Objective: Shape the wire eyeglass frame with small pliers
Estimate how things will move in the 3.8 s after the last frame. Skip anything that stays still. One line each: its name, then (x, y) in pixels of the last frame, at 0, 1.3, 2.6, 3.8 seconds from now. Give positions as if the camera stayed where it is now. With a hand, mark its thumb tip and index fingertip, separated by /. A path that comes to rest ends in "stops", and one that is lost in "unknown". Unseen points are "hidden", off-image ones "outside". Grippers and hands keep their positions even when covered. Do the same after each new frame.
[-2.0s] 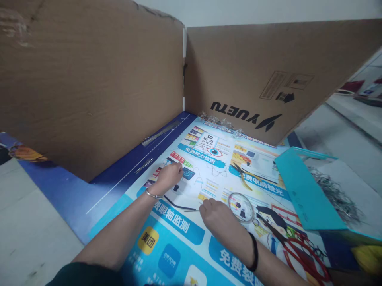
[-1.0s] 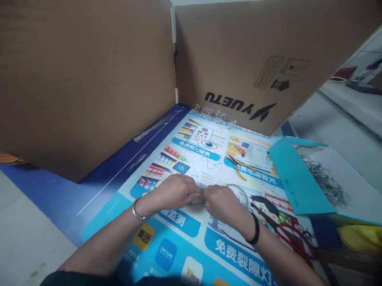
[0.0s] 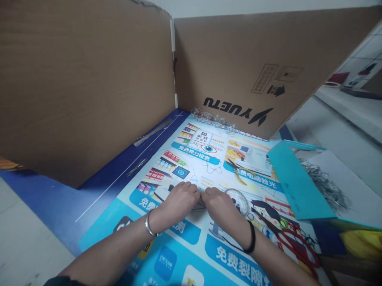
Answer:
thin silver wire piece: (201, 191) (199, 192) (199, 190) (189, 178)
left hand: (193, 199)/(194, 202) (189, 197)/(193, 198) (197, 190)/(197, 192) (181, 178)/(183, 181)
right hand: (208, 198)/(206, 203) (208, 193)/(204, 196) (201, 189)/(202, 190) (206, 202)/(206, 206)

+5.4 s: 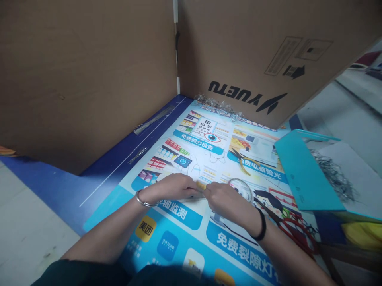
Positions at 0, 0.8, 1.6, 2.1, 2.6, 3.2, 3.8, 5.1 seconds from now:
thin silver wire piece: (202, 191) (200, 193) (204, 183) (203, 181) (201, 179) stops
left hand: (196, 193)/(191, 199) (191, 196)/(188, 199) (195, 189)/(197, 192) (194, 187)/(196, 188) (192, 179)/(193, 183) (197, 178)/(198, 180) stops
right hand: (211, 196)/(210, 200) (211, 197)/(210, 200) (211, 187)/(210, 192) (211, 186)/(209, 190) (207, 183)/(204, 186) (202, 178)/(204, 180) stops

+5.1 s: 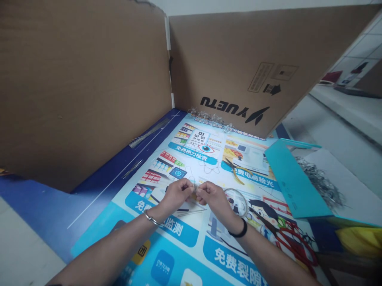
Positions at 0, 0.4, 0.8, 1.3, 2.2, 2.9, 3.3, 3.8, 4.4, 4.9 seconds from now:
thin silver wire piece: (195, 188) (195, 189) (195, 187) (203, 178) (201, 181) (201, 179) (201, 179) (201, 179) stops
left hand: (194, 189)/(192, 192) (193, 189)/(191, 192) (190, 181)/(190, 186) (172, 165)/(172, 169) (171, 167)/(172, 167) (199, 201)/(205, 190) (199, 202)/(204, 191) (198, 202)/(204, 191) (180, 174)/(183, 167) (178, 174)/(181, 166)
right hand: (196, 189)/(198, 192) (197, 190)/(198, 193) (200, 187)/(200, 189) (206, 179)/(204, 179) (207, 182)/(204, 183) (207, 183)/(201, 179) (207, 183)/(201, 181) (206, 182)/(202, 181) (205, 183)/(202, 179) (205, 182)/(201, 177)

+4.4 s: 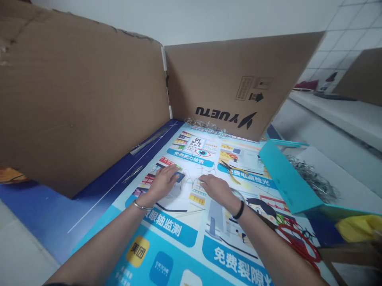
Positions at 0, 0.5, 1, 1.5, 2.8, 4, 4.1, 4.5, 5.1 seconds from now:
left hand: (177, 176)/(180, 170) (176, 176)/(178, 169) (175, 174)/(176, 166) (168, 167)/(171, 164) (169, 174)/(178, 174) (170, 176)/(175, 173) (166, 167)/(170, 164) (175, 167)/(181, 162) (185, 166)/(187, 166)
right hand: (202, 184)/(199, 181) (202, 183)/(198, 179) (202, 183)/(197, 178) (202, 184)/(198, 178) (205, 186)/(198, 178) (208, 183)/(198, 174) (227, 194)/(217, 184) (240, 190)/(235, 182) (241, 177)/(240, 170)

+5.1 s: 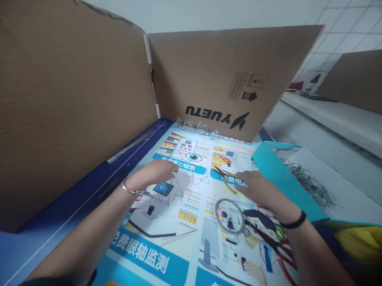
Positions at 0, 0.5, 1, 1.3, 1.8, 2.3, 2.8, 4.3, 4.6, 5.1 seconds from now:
thin silver wire piece: (178, 187) (178, 187) (178, 187) (178, 187) (178, 187) (178, 187) (174, 183) (174, 163) (188, 163) (208, 162)
left hand: (173, 175)/(176, 175) (169, 174)/(170, 178) (171, 175)/(169, 180) (172, 177)/(171, 180) (172, 176)/(171, 179) (172, 172)/(172, 174) (171, 178)/(170, 180) (171, 162)/(177, 163) unknown
right hand: (237, 185)/(235, 177) (226, 184)/(225, 172) (235, 182)/(225, 173) (230, 182)/(225, 177) (225, 183)/(226, 172) (225, 183)/(226, 173) (226, 183)/(226, 174) (235, 184)/(233, 180) (234, 179)/(233, 174) (223, 183)/(222, 180)

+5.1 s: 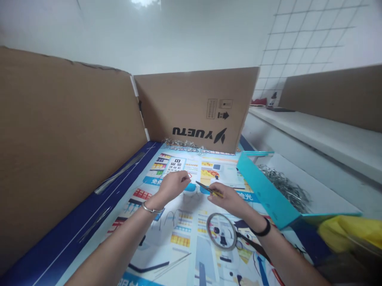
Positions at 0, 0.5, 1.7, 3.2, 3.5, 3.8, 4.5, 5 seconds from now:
small yellow-handled pliers: (210, 190) (206, 197) (208, 197) (203, 194) (203, 194) (203, 194) (202, 195) (205, 198)
thin silver wire piece: (190, 179) (189, 185) (196, 191) (190, 191) stops
left hand: (187, 180)/(188, 183) (187, 184)/(188, 187) (195, 181)/(191, 185) (192, 180)/(190, 185) (192, 180)/(191, 186) (192, 181)/(191, 188) stops
right hand: (209, 197)/(209, 194) (206, 205)/(204, 200) (207, 202)/(206, 205) (211, 197)/(206, 191) (211, 198)/(205, 191) (212, 198)/(205, 191) (211, 198)/(204, 192) (208, 203)/(205, 198)

